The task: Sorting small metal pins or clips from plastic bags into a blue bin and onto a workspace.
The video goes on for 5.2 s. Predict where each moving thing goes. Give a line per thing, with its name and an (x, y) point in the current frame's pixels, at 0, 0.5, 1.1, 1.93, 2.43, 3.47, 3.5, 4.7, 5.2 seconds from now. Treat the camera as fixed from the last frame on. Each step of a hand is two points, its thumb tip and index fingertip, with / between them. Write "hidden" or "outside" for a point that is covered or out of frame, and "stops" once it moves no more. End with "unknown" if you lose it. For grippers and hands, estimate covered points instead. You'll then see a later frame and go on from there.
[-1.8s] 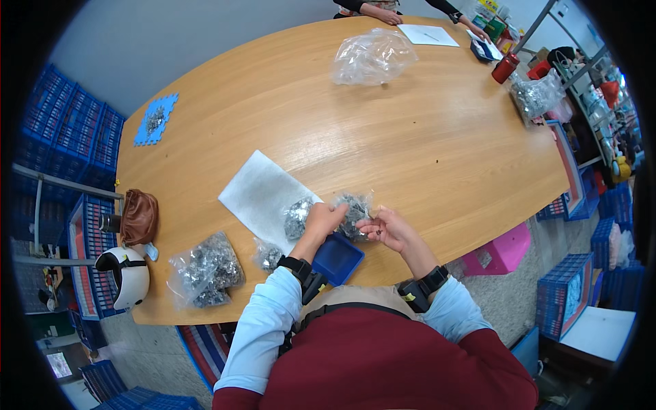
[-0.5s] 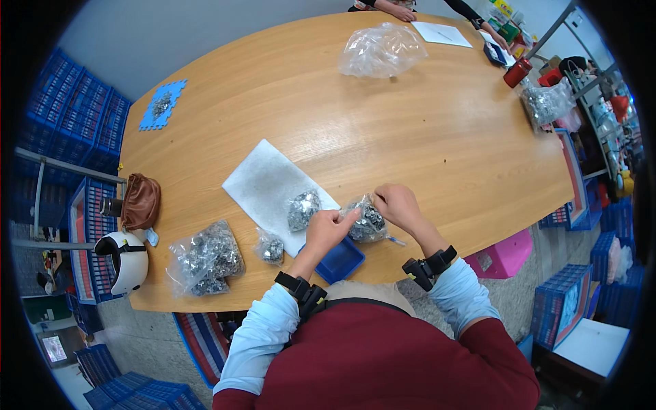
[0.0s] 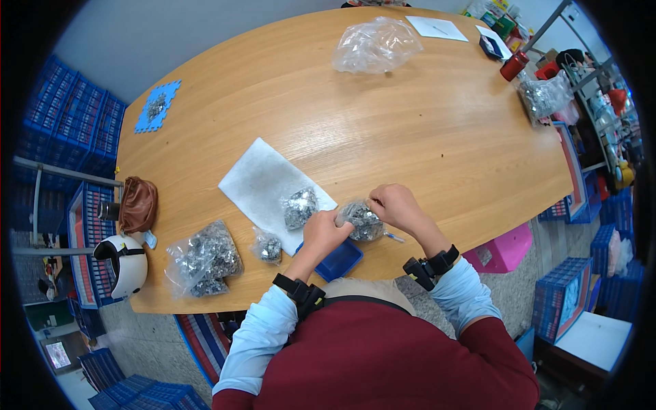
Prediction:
left hand: (348, 223)/(338, 225) (352, 218)/(337, 215) (351, 207)/(344, 212) (358, 214)/(348, 221) (362, 212)/(352, 218) (367, 216)/(357, 221) (366, 215)/(356, 220) (351, 220)/(341, 226) (349, 224)/(340, 230)
right hand: (371, 202)/(377, 204) (368, 206)/(374, 208) (366, 230)/(365, 224) (387, 243)/(384, 229) (384, 248)/(380, 229) (382, 224)/(381, 221) (382, 225)/(381, 221) (367, 232)/(366, 230) (373, 236)/(373, 236)

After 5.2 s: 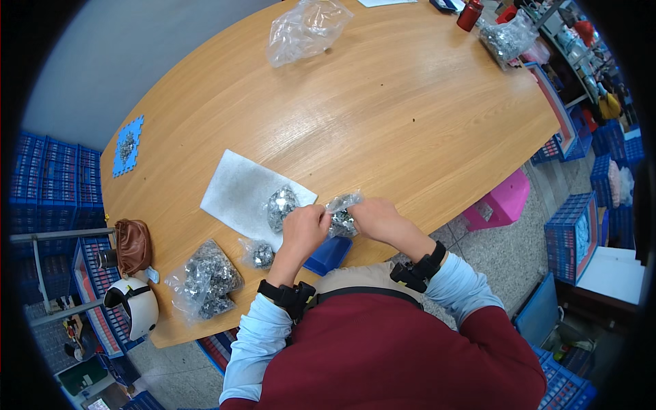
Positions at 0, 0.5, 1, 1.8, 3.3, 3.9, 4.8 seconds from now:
medium clear bag of metal clips: (342, 215) (343, 214) (338, 217) (338, 216) (342, 220) (340, 211) (371, 182)
left hand: (329, 214)/(322, 221) (332, 223)/(323, 226) (327, 213)/(325, 226) (323, 211)/(326, 220) (345, 216)/(342, 214) (342, 226)/(342, 220) (204, 288)/(179, 309)
right hand: (358, 220)/(359, 219) (355, 225)/(351, 218) (354, 184)/(350, 186) (347, 201)/(346, 188) (359, 205)/(361, 205) (372, 180)/(369, 187) (394, 150)/(386, 150)

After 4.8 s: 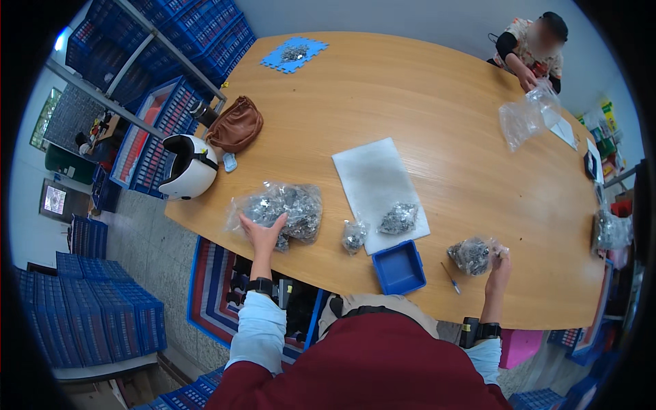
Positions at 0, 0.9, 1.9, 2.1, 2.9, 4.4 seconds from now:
medium clear bag of metal clips: (473, 256) (343, 208) (320, 225) (332, 221) stops
large clear bag of metal clips: (281, 213) (279, 217) (270, 214) (268, 215) (274, 209) (272, 217)
large transparent plastic bag: (529, 116) (529, 116) (529, 116) (529, 116) (446, 96) (263, 149)
left hand: (279, 215)/(237, 210) (284, 199)/(281, 201) (320, 237)/(304, 208) (309, 218)/(294, 200) (307, 213)/(302, 209) (308, 213)/(300, 210)
right hand: (503, 249)/(497, 244) (354, 182)/(350, 187) (306, 203)/(312, 206) (297, 214)/(302, 216) (461, 129)/(463, 131) (406, 224)/(413, 224)

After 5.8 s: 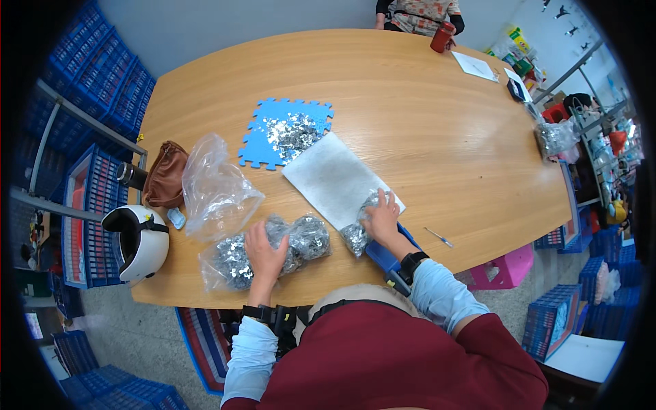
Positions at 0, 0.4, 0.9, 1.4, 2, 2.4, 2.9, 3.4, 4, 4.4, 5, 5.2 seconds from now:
large transparent plastic bag: (216, 191) (216, 191) (216, 191) (216, 191) (216, 191) (216, 191) (217, 188) (233, 189) (217, 168) (292, 188) (345, 164) (344, 177)
small clear bags of metal clips: (368, 215) (365, 217) (365, 218) (355, 197) (355, 216) (354, 217) (351, 207) (342, 196) (278, 215) (312, 190) (357, 164) (363, 165)
left hand: (284, 238)/(264, 221) (284, 238)/(265, 222) (289, 238)/(267, 224) (253, 246)/(233, 237) (273, 258)/(255, 245) (243, 255)/(241, 259) (202, 226)/(197, 228) (200, 162)/(200, 160) (261, 188)/(273, 188) (385, 199)/(397, 206) (386, 189)/(383, 181) (405, 214)/(416, 218)
right hand: (365, 221)/(369, 214) (368, 214)/(371, 208) (366, 212)/(368, 205) (359, 192)/(363, 185) (362, 207)/(365, 201) (360, 209)/(364, 203) (358, 205)/(361, 197) (356, 186)/(368, 180) (287, 196)/(291, 190) (341, 153)/(337, 156) (391, 161)/(383, 159) (381, 183)/(383, 165)

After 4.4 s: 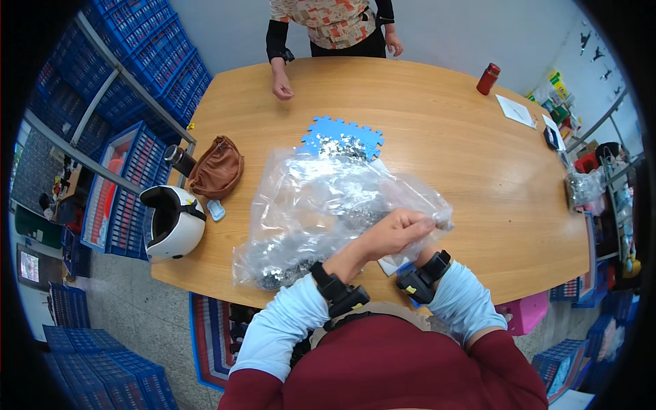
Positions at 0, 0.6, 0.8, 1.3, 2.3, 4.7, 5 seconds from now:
large transparent plastic bag: (343, 202) (391, 189) (390, 201) (417, 197) (423, 240) (478, 241) (473, 233)
small clear bags of metal clips: (361, 207) (402, 191) (409, 193) (435, 173) (404, 196) (444, 228) (444, 228)
pile of loose metal clips: (342, 149) (342, 149) (342, 149) (342, 149) (342, 149) (304, 158) (303, 159)
left hand: (428, 224)/(436, 232) (427, 217)/(425, 210) (440, 242)/(448, 248) (409, 250)/(409, 266) (426, 257)/(431, 242) (336, 174)/(334, 163) (305, 167)/(305, 160)
right hand: (391, 179)/(387, 181) (433, 194)/(425, 191) (421, 212)/(426, 196) (443, 181)/(448, 181) (421, 199)/(424, 202) (511, 222)/(512, 222) (502, 215)/(502, 215)

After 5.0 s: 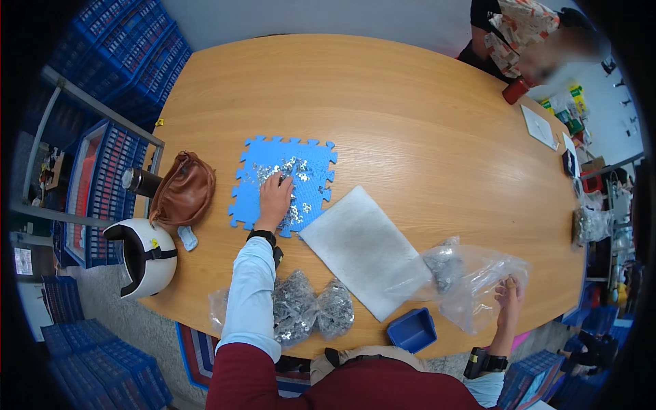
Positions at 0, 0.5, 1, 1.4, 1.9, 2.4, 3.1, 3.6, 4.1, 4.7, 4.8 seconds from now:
medium clear bag of metal clips: (334, 310) (334, 310) (334, 310) (334, 310) (334, 310) (334, 310) (334, 310) (334, 310) (352, 325) (523, 329) (545, 326)
large transparent plastic bag: (475, 284) (473, 279) (468, 275) (471, 279) (474, 280) (468, 275) (472, 289) (481, 298) stops
pile of loose metal clips: (286, 187) (280, 185) (283, 187) (284, 186) (281, 182) (290, 173) (283, 184) stops
left hand: (290, 187)/(290, 178) (323, 202)/(319, 182) (328, 188)/(327, 186) (288, 179)/(286, 175) (306, 212)/(294, 186) (292, 185)/(285, 173) (290, 245)/(284, 236) (318, 313)/(318, 303) (348, 327)/(350, 320) (439, 309)/(428, 296) (468, 304)/(451, 272)
right hand: (511, 280)/(510, 274) (506, 277)/(504, 274) (504, 274)/(502, 272) (504, 279)/(502, 275) (507, 278)/(505, 274) (507, 272)/(504, 269) (518, 302)/(527, 288) (374, 338)/(378, 311) (352, 319)/(351, 313) (548, 336)/(548, 327) (575, 331)/(576, 322)

